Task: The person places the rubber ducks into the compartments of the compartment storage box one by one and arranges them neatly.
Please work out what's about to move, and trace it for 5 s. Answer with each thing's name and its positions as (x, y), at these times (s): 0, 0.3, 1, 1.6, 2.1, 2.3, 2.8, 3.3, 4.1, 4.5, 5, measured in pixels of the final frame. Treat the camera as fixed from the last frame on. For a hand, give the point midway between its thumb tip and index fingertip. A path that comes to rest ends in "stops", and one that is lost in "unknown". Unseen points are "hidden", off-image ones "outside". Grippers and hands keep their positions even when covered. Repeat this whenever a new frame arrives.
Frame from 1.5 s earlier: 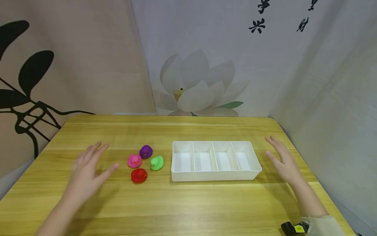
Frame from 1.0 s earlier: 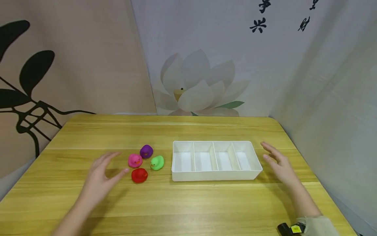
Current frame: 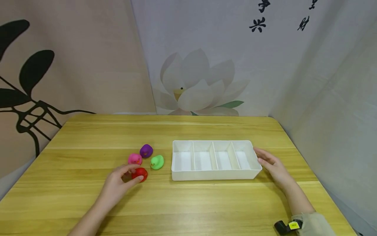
red rubber duck: (140, 174) (140, 175) (140, 175) (147, 172) (153, 168) (159, 166) (175, 161) (195, 158) (225, 153) (233, 152) (244, 153)
left hand: (139, 171) (140, 172) (139, 173) (146, 170) (152, 167) (157, 165) (175, 160) (195, 157) (225, 151) (233, 150) (243, 151)

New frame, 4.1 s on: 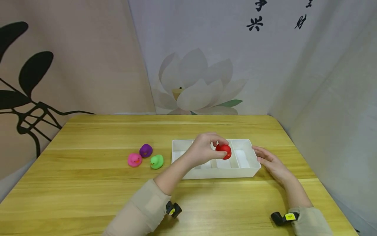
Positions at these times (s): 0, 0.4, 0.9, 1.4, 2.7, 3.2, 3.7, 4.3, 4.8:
red rubber duck: (223, 151) (232, 151) (243, 151) (244, 152) (243, 158) stops
left hand: (224, 149) (232, 149) (242, 149) (244, 150) (241, 156) (240, 157) (240, 157) (242, 152) (237, 149)

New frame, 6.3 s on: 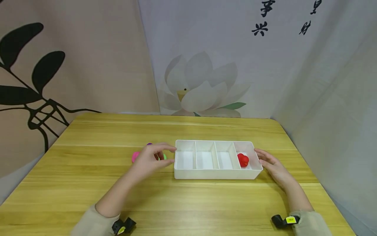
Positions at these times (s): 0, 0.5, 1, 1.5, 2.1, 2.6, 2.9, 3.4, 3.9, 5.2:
pink rubber duck: (135, 157) (135, 157) (135, 157) (139, 158) (139, 159) (139, 158) (141, 156) (153, 156) (169, 157) (208, 156)
left hand: (172, 156) (146, 157) (136, 156) (136, 157) (136, 158) (136, 157) (138, 155) (151, 157) (167, 157) (206, 156)

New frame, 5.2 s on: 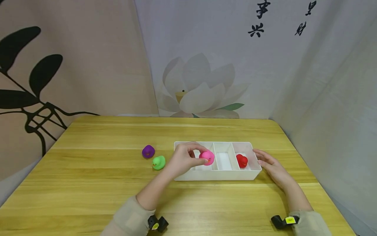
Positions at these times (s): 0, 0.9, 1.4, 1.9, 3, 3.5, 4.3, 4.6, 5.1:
pink rubber duck: (207, 157) (226, 153) (224, 155) (223, 159) stops
left hand: (205, 158) (223, 153) (222, 155) (221, 158) (221, 160) (222, 156) (214, 154) (207, 153) (188, 153)

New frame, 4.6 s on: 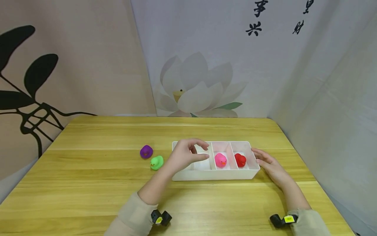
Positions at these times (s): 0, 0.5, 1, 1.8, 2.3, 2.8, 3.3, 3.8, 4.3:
green rubber duck: (157, 163) (157, 163) (157, 163) (157, 163) (157, 163) (158, 163) (158, 164) (157, 160) (161, 156)
left hand: (205, 152) (186, 153) (168, 153) (150, 156) (151, 159) (153, 161) (153, 162) (154, 159) (157, 156)

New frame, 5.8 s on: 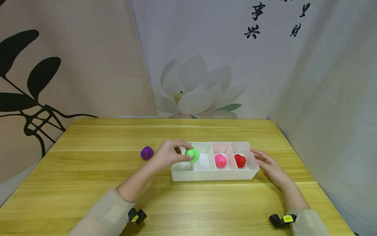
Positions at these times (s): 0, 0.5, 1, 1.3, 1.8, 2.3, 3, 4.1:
green rubber duck: (193, 155) (200, 157) (203, 159) stops
left hand: (189, 155) (197, 156) (201, 159) (201, 159) (201, 159) (201, 161) (199, 155) (174, 147)

